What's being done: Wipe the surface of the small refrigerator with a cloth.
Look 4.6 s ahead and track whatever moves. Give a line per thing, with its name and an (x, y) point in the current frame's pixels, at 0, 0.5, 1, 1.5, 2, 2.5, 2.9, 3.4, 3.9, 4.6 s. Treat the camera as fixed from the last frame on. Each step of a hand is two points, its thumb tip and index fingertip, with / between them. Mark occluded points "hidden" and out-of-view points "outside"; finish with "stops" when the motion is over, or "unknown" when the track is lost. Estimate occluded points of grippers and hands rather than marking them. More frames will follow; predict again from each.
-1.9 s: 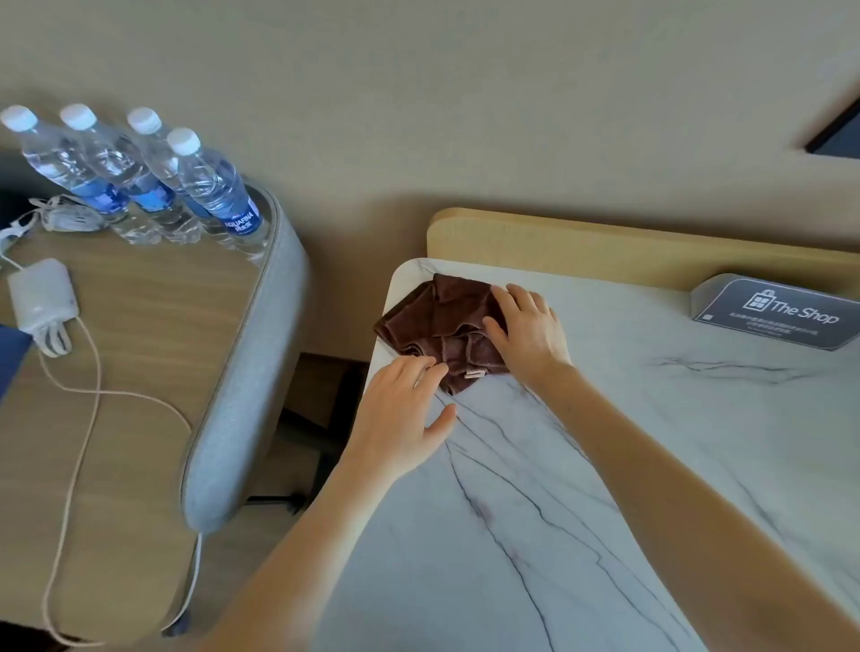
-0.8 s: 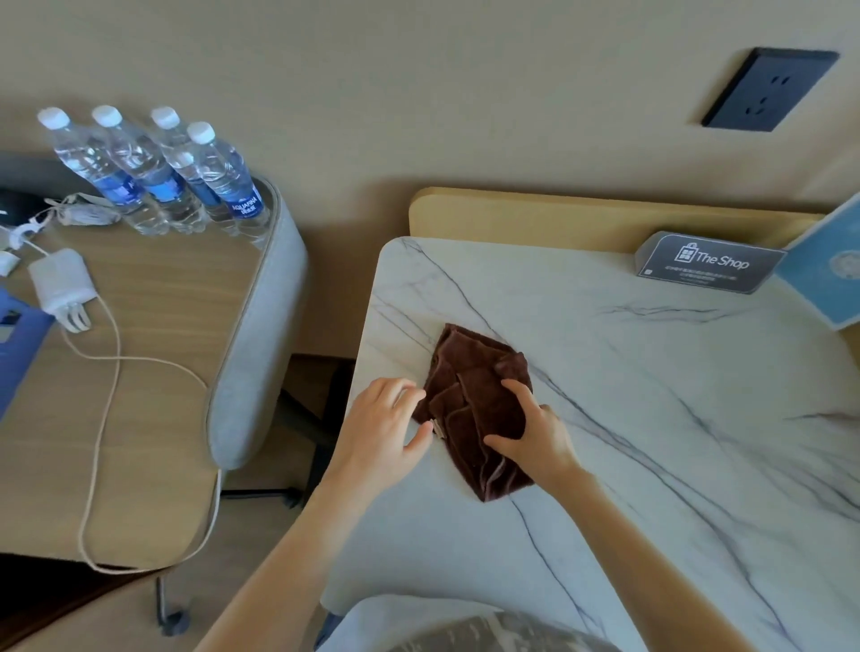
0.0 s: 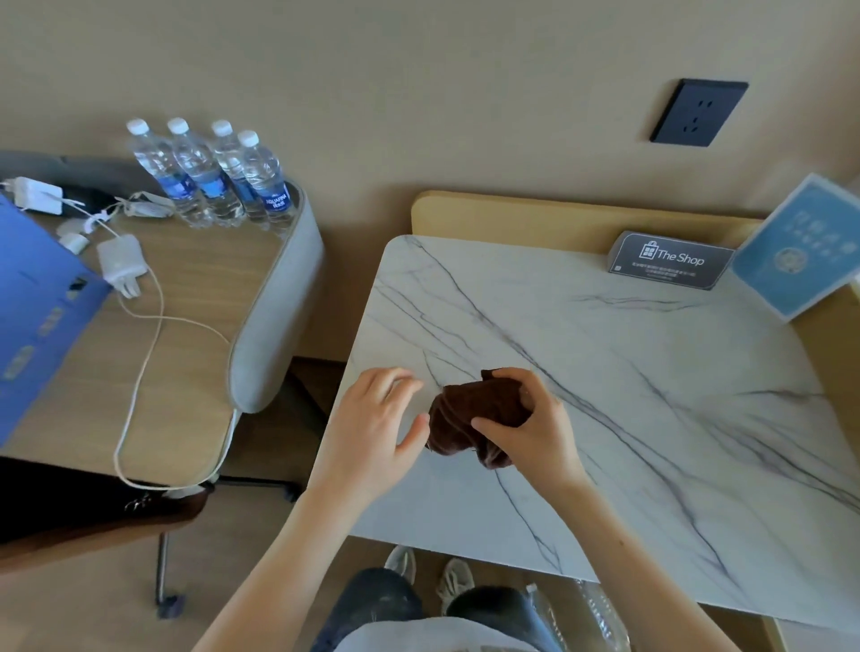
dark brown cloth: (478, 417) (469, 552) outside outside outside outside (566, 594) (584, 571) (572, 548) (551, 547)
left hand: (423, 412)/(417, 391) (403, 547)/(402, 502) outside outside outside (561, 637)/(562, 607) (548, 586)/(552, 562) (552, 548)/(563, 533) (537, 532)/(546, 526) (528, 530)/(543, 528)
right hand: (478, 424)/(492, 379) (464, 559)/(493, 512) outside outside outside outside/(625, 640) (564, 594)/(577, 579) (584, 566)/(607, 562) (572, 542)/(606, 543) (542, 536)/(566, 535)

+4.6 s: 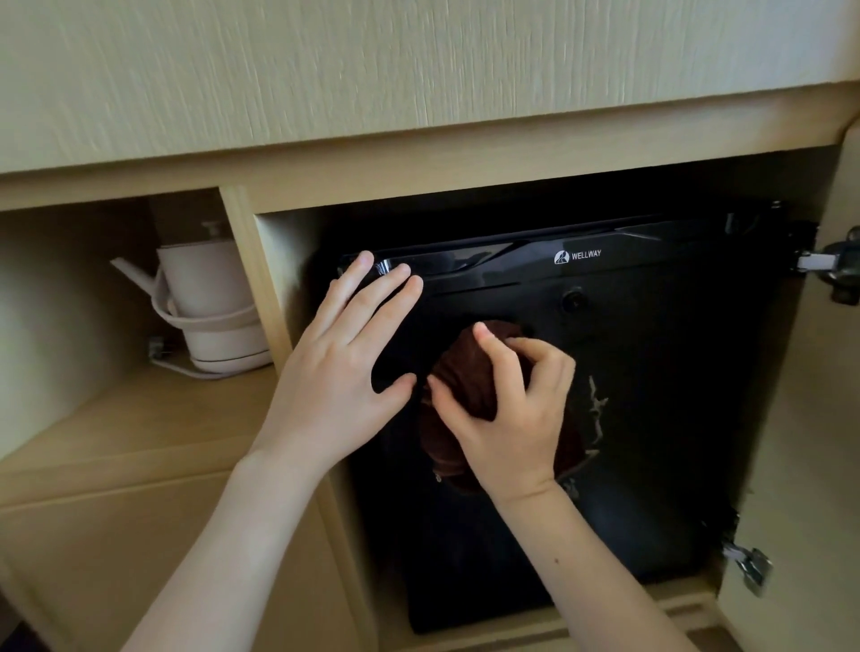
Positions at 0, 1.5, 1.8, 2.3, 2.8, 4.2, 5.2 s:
dark brown cloth: (477, 393) (412, 398) (450, 367) (463, 387) (484, 373) (576, 393) (569, 395)
left hand: (406, 369)/(409, 274) (344, 359)/(378, 258) (353, 367)/(379, 259) (381, 362)/(385, 262) (383, 361)/(386, 265) (427, 381)/(439, 291) (459, 372)/(465, 284)
right hand: (441, 365)/(488, 324) (379, 365)/(409, 324) (434, 322)/(479, 289) (436, 355)/(474, 315) (474, 328)/(518, 303) (584, 347)/(629, 329) (562, 348)/(606, 320)

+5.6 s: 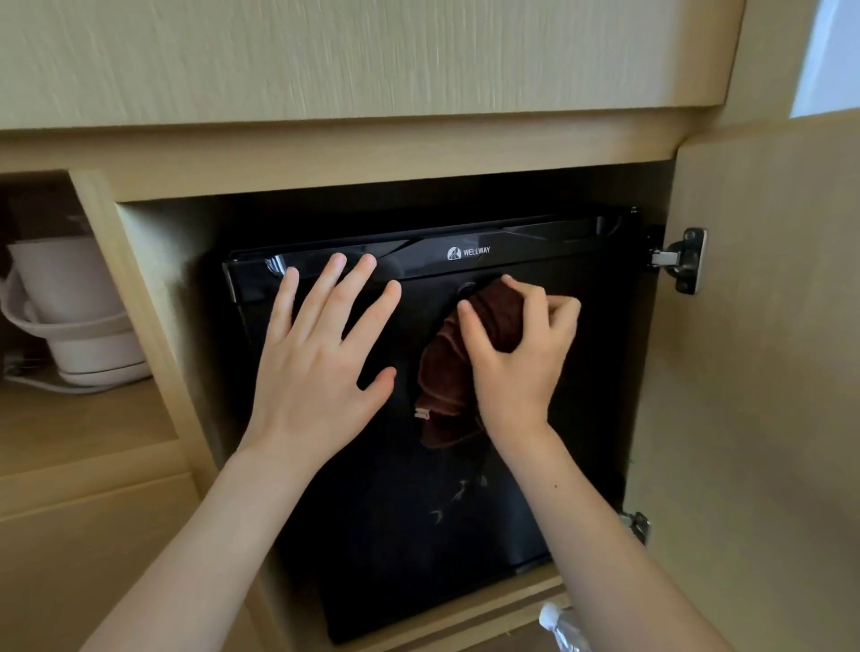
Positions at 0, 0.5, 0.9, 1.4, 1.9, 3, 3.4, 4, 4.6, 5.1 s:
dark brown cloth: (466, 356) (493, 340) (534, 333) (505, 393) (497, 406) (496, 462) (467, 498) (451, 495) (449, 446) (475, 425)
left hand: (380, 357)/(383, 273) (429, 342)/(441, 261) (430, 347)/(443, 264) (425, 350)/(432, 279) (414, 377)/(419, 305) (398, 392)/(404, 323) (381, 411)/(391, 346) (375, 411)/(383, 349) (385, 408)/(391, 345) (404, 403)/(409, 339)
right hand: (461, 307)/(499, 285) (484, 289)/(515, 257) (542, 279)/(576, 260) (482, 360)/(509, 320) (481, 374)/(510, 337) (491, 421)/(526, 401) (467, 455)/(498, 440) (451, 446)/(485, 434) (453, 394)/(492, 390) (479, 371)/(517, 366)

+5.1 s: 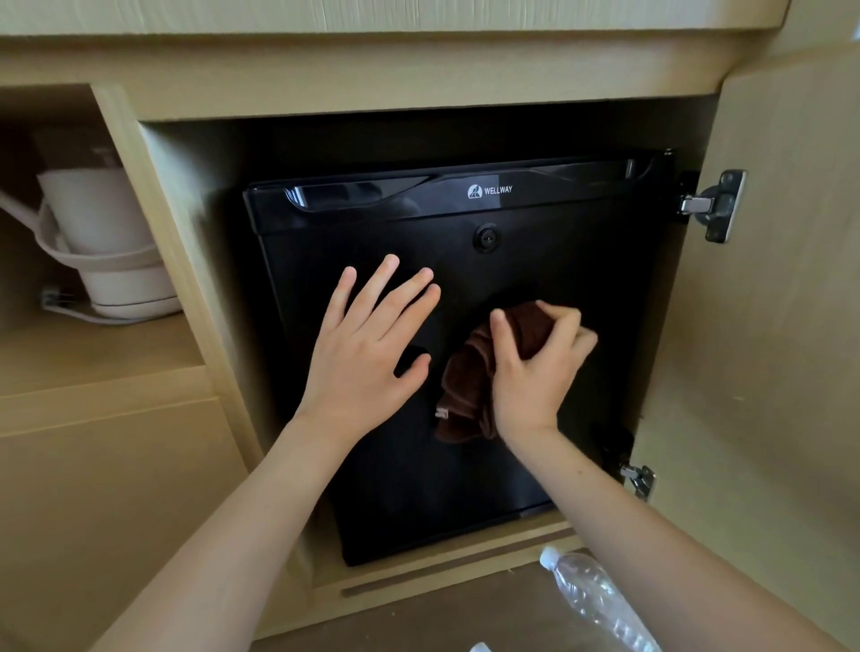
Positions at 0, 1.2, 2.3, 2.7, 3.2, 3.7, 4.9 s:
dark brown cloth: (488, 368) (523, 403) (548, 407) (553, 406) (559, 389) (549, 381) (445, 448)
left hand: (419, 344)/(426, 280) (445, 336)/(457, 272) (458, 345)/(473, 275) (458, 345)/(472, 276) (449, 352)/(465, 287) (444, 357)/(460, 292) (392, 372)/(405, 314)
right hand: (494, 316)/(533, 312) (533, 356)/(571, 354) (568, 353)/(600, 357) (581, 349)/(609, 357) (580, 346)/(613, 347) (564, 338)/(601, 326) (453, 411)/(494, 409)

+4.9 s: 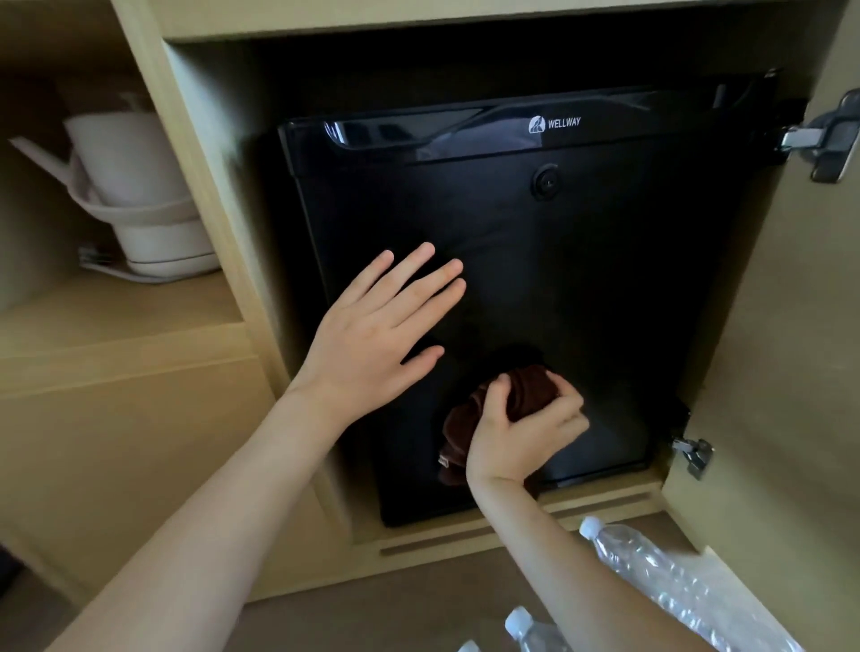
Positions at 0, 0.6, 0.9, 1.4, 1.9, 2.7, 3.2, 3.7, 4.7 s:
dark brown cloth: (489, 414) (460, 381) (444, 370) (409, 340) (380, 344) (460, 304) (443, 319) (460, 417) (386, 458)
left hand: (435, 333)/(451, 269) (377, 323)/(392, 260) (350, 320)/(362, 258) (333, 319)/(348, 258) (317, 316)/(343, 258) (333, 311)/(338, 247) (345, 309)/(345, 242) (346, 320)/(348, 249) (351, 325)/(357, 258)
right hand: (498, 376)/(541, 375) (455, 340)/(498, 329) (425, 336)/(473, 314) (379, 304)/(428, 284) (350, 299)/(399, 281) (437, 256)/(473, 227) (427, 267)/(463, 246) (417, 394)/(442, 362) (388, 418)/(430, 411)

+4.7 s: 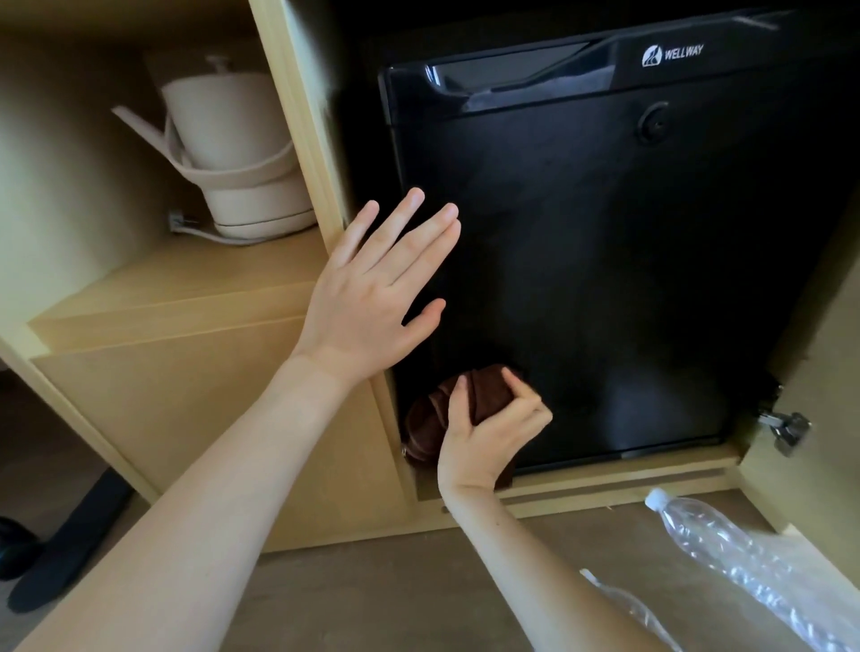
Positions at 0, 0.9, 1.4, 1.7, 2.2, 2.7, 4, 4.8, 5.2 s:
dark brown cloth: (460, 417) (524, 349) (564, 350) (560, 419) (573, 408) (584, 383) (642, 369) (660, 414) (708, 334)
left hand: (433, 282)/(444, 213) (475, 282)/(489, 208) (496, 281)/(511, 207) (504, 282)/(521, 208) (506, 282)/(523, 207) (533, 284)/(554, 209) (583, 292)/(608, 227) (592, 295)/(616, 233) (592, 295)/(618, 235)
right hand: (462, 378)/(503, 373) (536, 299)/(577, 297) (571, 298)/(612, 297) (568, 367)/(606, 371) (588, 356)/(627, 361) (596, 337)/(634, 338) (665, 316)/(704, 317) (706, 360)/(731, 371) (735, 277)/(773, 271)

